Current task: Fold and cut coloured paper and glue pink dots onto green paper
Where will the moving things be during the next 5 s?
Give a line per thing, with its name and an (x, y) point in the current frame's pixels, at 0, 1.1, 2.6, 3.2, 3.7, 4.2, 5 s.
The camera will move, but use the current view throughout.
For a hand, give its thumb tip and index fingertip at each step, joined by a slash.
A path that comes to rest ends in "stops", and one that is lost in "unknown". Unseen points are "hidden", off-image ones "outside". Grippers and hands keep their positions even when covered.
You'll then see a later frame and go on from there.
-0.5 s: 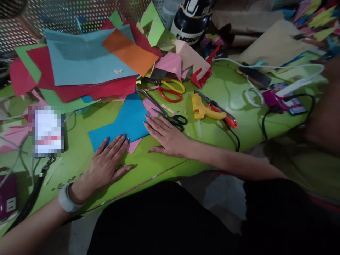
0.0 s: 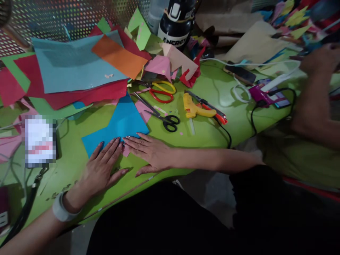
left hand: (127, 171)/(125, 144) (116, 186)/(109, 153) (108, 192)/(98, 160) (137, 147)/(125, 157) (121, 154)/(105, 167) (89, 170)/(71, 186) (115, 142)/(111, 129)
right hand: (135, 177)/(123, 147) (148, 165)/(140, 135) (148, 133)/(159, 132) (131, 147)/(147, 140) (133, 144)/(147, 140) (132, 141)/(148, 137) (164, 84)/(159, 84)

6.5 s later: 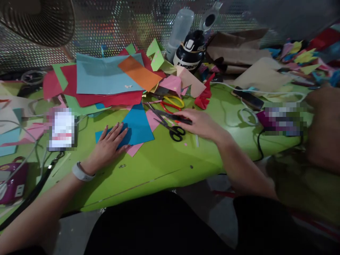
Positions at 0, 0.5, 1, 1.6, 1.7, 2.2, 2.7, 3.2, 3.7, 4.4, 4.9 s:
orange utility knife: (183, 120) (171, 119) (173, 135) (172, 139) (173, 140) (170, 143) (164, 144) (157, 145) (156, 148) (149, 149) (144, 152)
left hand: (128, 147)/(128, 130) (129, 147)/(129, 131) (128, 147)/(138, 137) (134, 154)/(138, 140) (134, 154)/(138, 140) (135, 155)/(138, 137) (135, 156)/(137, 136) (136, 157)/(137, 136) (125, 149)/(132, 137) (115, 151)/(123, 140) (115, 151)/(124, 140)
right hand: (178, 123)/(172, 116) (172, 121)/(165, 116) (174, 136)/(165, 132) (173, 140)/(164, 137) (174, 141)/(165, 137) (171, 145)/(162, 141) (167, 146)/(157, 142) (161, 147)/(151, 145) (161, 150)/(151, 147) (154, 152)/(146, 148) (149, 154)/(142, 149)

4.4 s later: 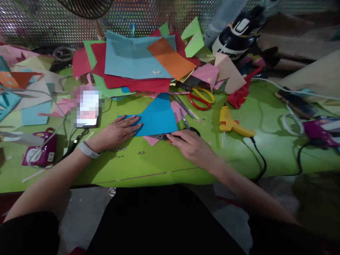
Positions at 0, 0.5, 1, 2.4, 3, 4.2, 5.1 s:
bright blue folded paper: (159, 116) (157, 117) (156, 117) (153, 118) (151, 119) (153, 118) (150, 113)
orange utility knife: (170, 138) (165, 140) (163, 139) (154, 139) (152, 140) (140, 151) (152, 162)
left hand: (134, 134)/(143, 125) (134, 135)/(144, 126) (124, 131)/(135, 127) (125, 133)/(135, 128) (123, 132)/(135, 129) (124, 132)/(135, 127) (124, 124)/(121, 107)
right hand: (175, 142)/(166, 137) (170, 143)/(161, 137) (169, 143)/(161, 137) (159, 142)/(149, 138) (155, 144)/(147, 139) (148, 152)/(138, 149) (156, 114)/(156, 114)

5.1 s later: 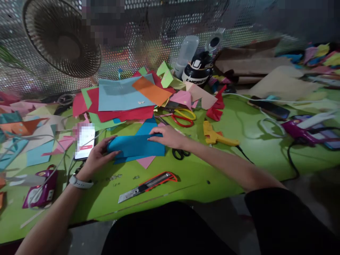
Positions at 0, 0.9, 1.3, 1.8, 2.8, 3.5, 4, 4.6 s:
bright blue folded paper: (149, 135) (149, 135) (149, 135) (149, 135) (149, 135) (149, 135) (136, 149) (144, 151)
bright blue paper strip: (135, 147) (131, 145) (130, 146) (117, 149) (108, 148) hidden hidden hidden
orange paper strip: (152, 91) (151, 92) (131, 124) (136, 149) (122, 141) (112, 107) hidden hidden
stack of light blue, red and green sheets: (123, 96) (123, 96) (123, 96) (123, 96) (124, 91) (128, 91) (129, 97) (129, 97)
left hand: (119, 153)/(116, 137) (115, 144)/(112, 137) (114, 146)/(114, 141) (117, 146)/(118, 145) (105, 141)/(103, 144) (96, 102)/(96, 103) (94, 130)/(94, 120) (129, 157)/(134, 149)
right hand: (147, 139)/(148, 139) (158, 92)/(161, 90) (142, 128)/(142, 126) (144, 148)/(144, 147) (124, 97)/(123, 94) (122, 99)/(116, 97) (147, 150)/(139, 138) (151, 146)/(148, 146)

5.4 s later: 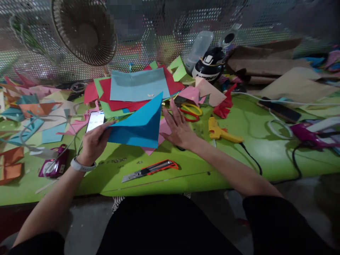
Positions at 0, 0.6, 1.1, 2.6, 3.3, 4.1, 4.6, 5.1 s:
bright blue folded paper: (142, 127) (145, 130) (160, 121) (149, 150) (147, 131) (144, 123) (150, 129) (147, 130)
left hand: (110, 130)/(114, 123) (133, 146)/(131, 123) (127, 132)/(129, 127) (136, 161)/(146, 149) (141, 151)/(143, 148) (136, 141)/(136, 128) (135, 150)/(145, 145) (139, 149)/(143, 146)
right hand: (162, 130)/(164, 107) (162, 131)/(157, 132) (179, 120)/(176, 100) (156, 152)/(146, 133) (154, 148)/(152, 150) (154, 140)/(150, 127) (161, 136)/(155, 139) (158, 154)/(153, 150)

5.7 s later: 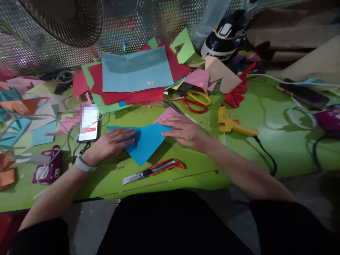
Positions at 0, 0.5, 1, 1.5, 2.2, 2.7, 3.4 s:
bright blue folded paper: (142, 142) (151, 136) (149, 134) (146, 137) (147, 140) (140, 130) (144, 130)
left hand: (126, 146)/(139, 141) (133, 150)/(141, 144) (130, 147)/(137, 142) (127, 143)/(136, 141) (159, 139)/(151, 125) (137, 144)/(144, 137) (137, 143)/(136, 144)
right hand: (169, 133)/(160, 137) (165, 128)/(160, 113) (162, 148)/(152, 149) (150, 130)/(148, 120) (144, 147)/(145, 129) (157, 148)/(151, 145) (156, 140)/(157, 142)

